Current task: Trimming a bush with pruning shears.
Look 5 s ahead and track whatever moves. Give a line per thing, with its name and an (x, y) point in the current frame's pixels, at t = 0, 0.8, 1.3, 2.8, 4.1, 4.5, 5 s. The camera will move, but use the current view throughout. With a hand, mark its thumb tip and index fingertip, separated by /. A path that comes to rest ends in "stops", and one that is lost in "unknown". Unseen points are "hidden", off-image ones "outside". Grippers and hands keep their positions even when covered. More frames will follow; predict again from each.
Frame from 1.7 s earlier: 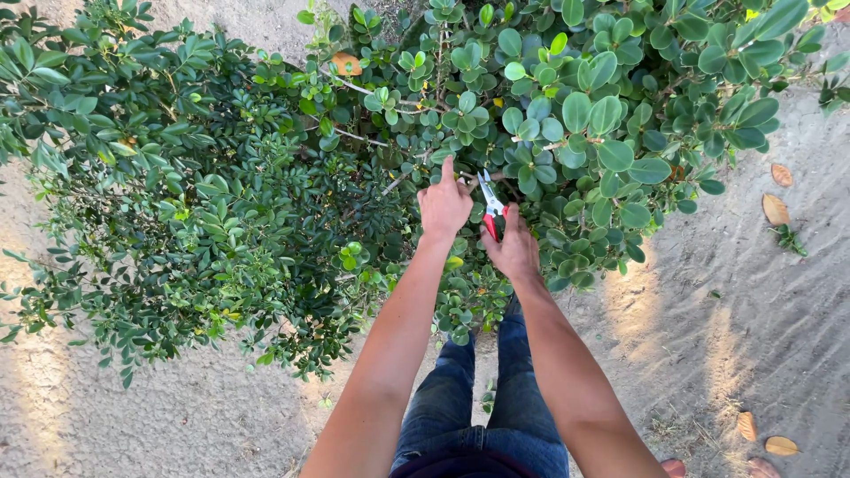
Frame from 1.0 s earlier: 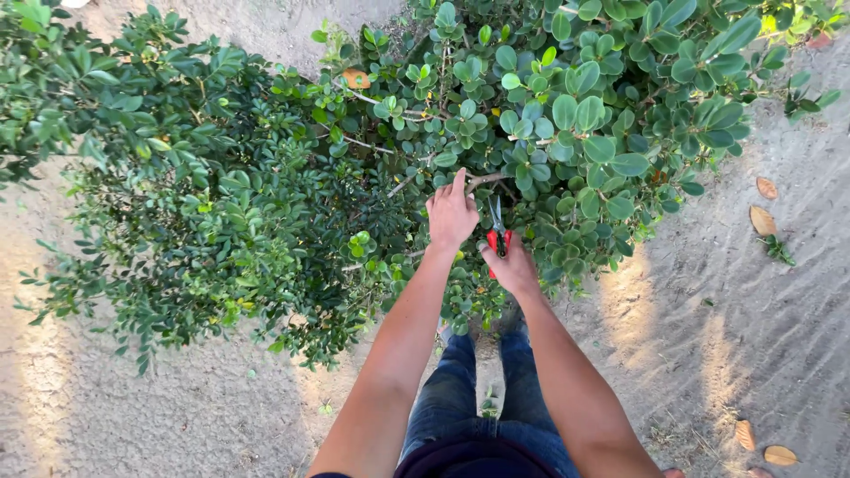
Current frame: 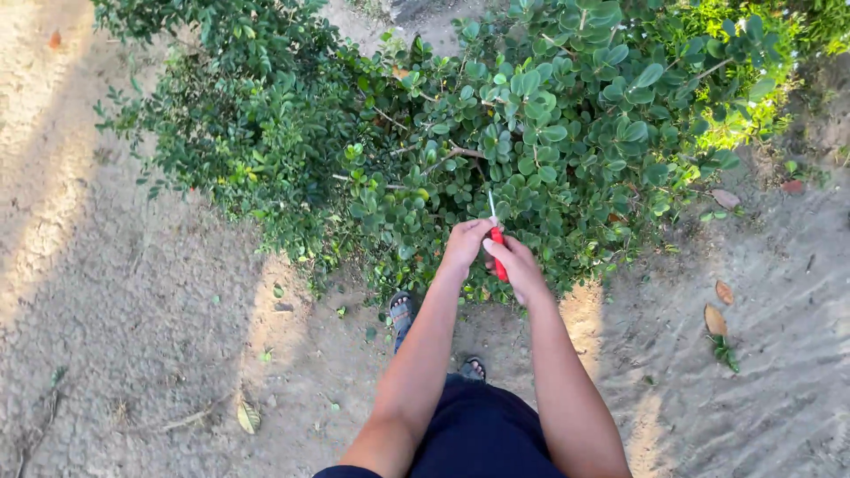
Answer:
red-handled pruning shears: (497, 238) (445, 222) (507, 224) (530, 241) (512, 250) (490, 266) (471, 269)
left hand: (492, 220)/(499, 228) (435, 206)/(449, 207) (470, 211)/(469, 202) (481, 236)/(468, 220) (448, 234)/(435, 226) (445, 235)/(442, 233) (439, 240)/(438, 241)
right hand: (489, 242)/(485, 243) (437, 230)/(439, 240) (499, 226)/(495, 235) (532, 232)/(522, 250) (512, 244)/(509, 263) (497, 253)/(486, 278) (477, 255)/(466, 280)

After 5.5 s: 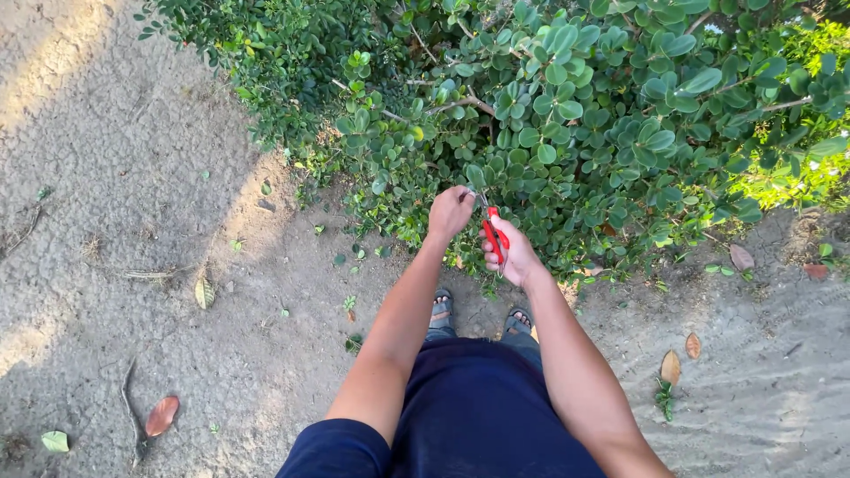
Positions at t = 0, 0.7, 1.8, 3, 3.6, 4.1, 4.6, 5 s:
red-handled pruning shears: (491, 227) (503, 226) (496, 229) (506, 226) (505, 223) (512, 232) (525, 226) (526, 224)
left hand: (471, 193)/(470, 195) (469, 181)/(466, 180) (455, 185)/(447, 162) (481, 191)/(485, 175) (484, 192)/(486, 179) (473, 181)/(471, 166) (499, 190)/(496, 183) (491, 184)/(490, 179)
right hand: (497, 216)/(482, 233) (515, 220)/(492, 236) (502, 225)/(489, 241) (506, 217)/(500, 236) (506, 215)/(498, 233) (513, 228)/(507, 244) (525, 225)/(523, 240) (525, 222)/(525, 239)

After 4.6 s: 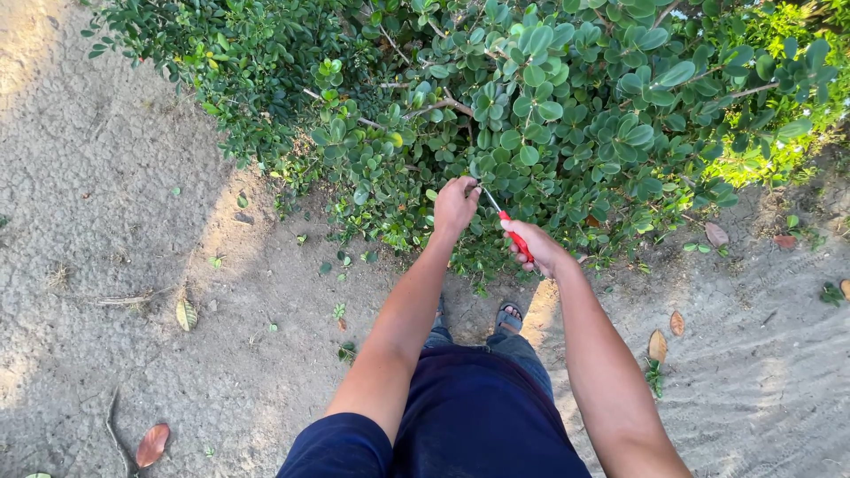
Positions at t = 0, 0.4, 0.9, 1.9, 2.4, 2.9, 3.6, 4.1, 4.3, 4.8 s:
red-handled pruning shears: (506, 223) (507, 221) (500, 205) (547, 198) (539, 201) (529, 203) (512, 214) (526, 228) (525, 226) (518, 217)
left hand: (478, 190)/(474, 183) (469, 184)/(468, 179) (473, 188)/(474, 182) (498, 153)/(500, 138) (493, 155)/(499, 145) (503, 164)/(504, 154) (478, 159)/(484, 146) (483, 184)/(483, 180) (495, 186)/(493, 182) (499, 193)/(497, 192)
right hand: (505, 222)/(506, 237) (505, 220)/(507, 236) (496, 197)/(498, 218) (551, 225)/(565, 194) (543, 226)/(558, 193) (527, 226)/(548, 197) (513, 240)/(537, 213) (527, 229)/(520, 241) (525, 225)/(518, 239) (522, 209)/(510, 229)

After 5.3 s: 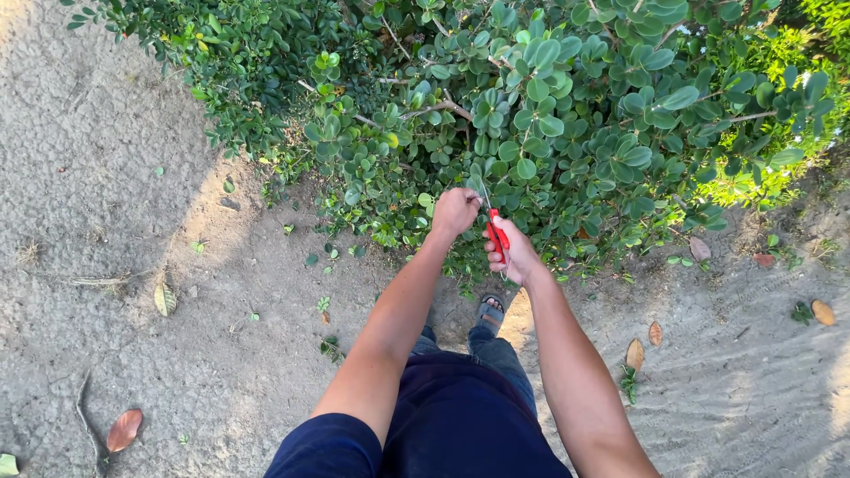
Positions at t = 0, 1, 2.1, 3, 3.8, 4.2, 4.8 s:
red-handled pruning shears: (494, 223) (501, 236) (497, 218) (539, 214) (527, 193) (534, 193) (517, 202)
left hand: (478, 201)/(478, 198) (476, 197)/(473, 187) (474, 202)/(477, 191) (489, 166)/(484, 162) (504, 166)/(498, 159) (502, 164)/(497, 157) (465, 175)/(462, 167)
right hand: (498, 217)/(485, 234) (497, 240)/(496, 248) (496, 217)/(491, 225) (538, 224)/(536, 229) (532, 216)/(541, 185) (540, 213)/(546, 196) (523, 199)/(511, 212)

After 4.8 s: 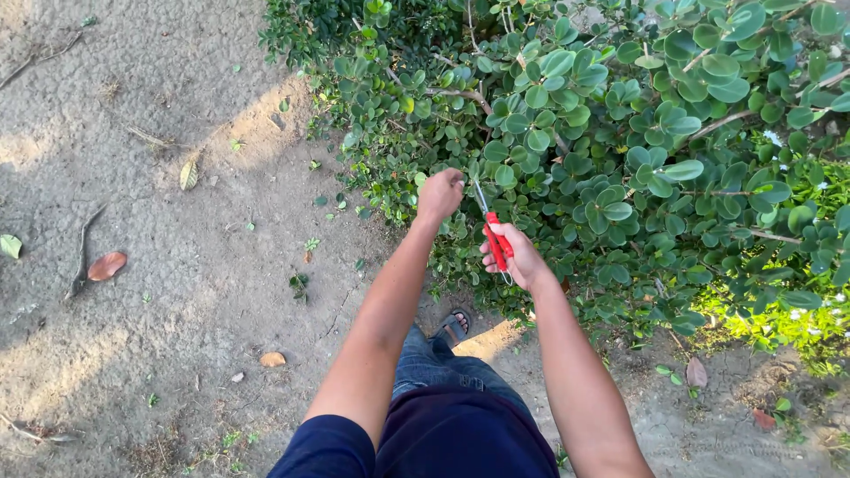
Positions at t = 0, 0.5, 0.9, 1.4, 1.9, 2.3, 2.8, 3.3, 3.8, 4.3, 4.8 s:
red-handled pruning shears: (493, 227) (467, 215) (460, 209) (457, 218) (470, 229) (491, 239) (497, 229) (504, 202) (519, 197) (521, 198) (507, 187)
left hand: (459, 183)/(461, 175) (450, 184)/(454, 179) (449, 189)/(454, 184) (445, 196)/(452, 192) (447, 188)/(451, 187) (482, 203)/(479, 204) (474, 204)/(471, 200) (483, 198)/(483, 197) (491, 197)/(487, 197) (487, 164)/(483, 154) (487, 167)/(488, 163)
right hand: (498, 226)/(484, 234) (469, 207)/(459, 221) (466, 200)/(451, 214) (457, 215)/(447, 221) (478, 231)/(457, 229) (490, 241)/(484, 237) (496, 227)/(495, 235) (502, 207)/(516, 212) (520, 204)/(524, 207) (532, 188)/(512, 203) (519, 176)/(499, 193)

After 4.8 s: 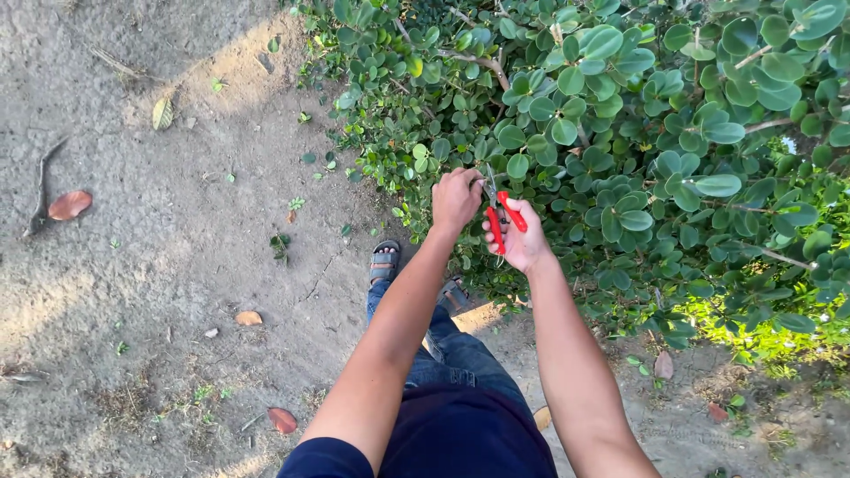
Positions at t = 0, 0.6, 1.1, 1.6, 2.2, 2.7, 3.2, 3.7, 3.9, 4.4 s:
red-handled pruning shears: (498, 210) (495, 210) (493, 211) (491, 213) (497, 220) (494, 218) (488, 221) (476, 229) (467, 228) (468, 235)
left hand: (479, 184)/(480, 178) (475, 186)/(477, 180) (474, 186)/(475, 181) (475, 186)/(476, 181) (474, 185)/(473, 181) (475, 189)/(475, 186) (468, 187)/(468, 183) (462, 198)/(457, 200) (478, 210)/(470, 227) (455, 187)/(451, 183)
right hand: (512, 199)/(489, 214) (508, 200)/(485, 214) (504, 202)/(483, 215) (494, 214)/(482, 217) (511, 213)/(482, 221) (498, 214)/(482, 219) (491, 221)/(477, 224) (491, 228)/(463, 227) (465, 235)/(455, 232) (454, 232)/(454, 245)

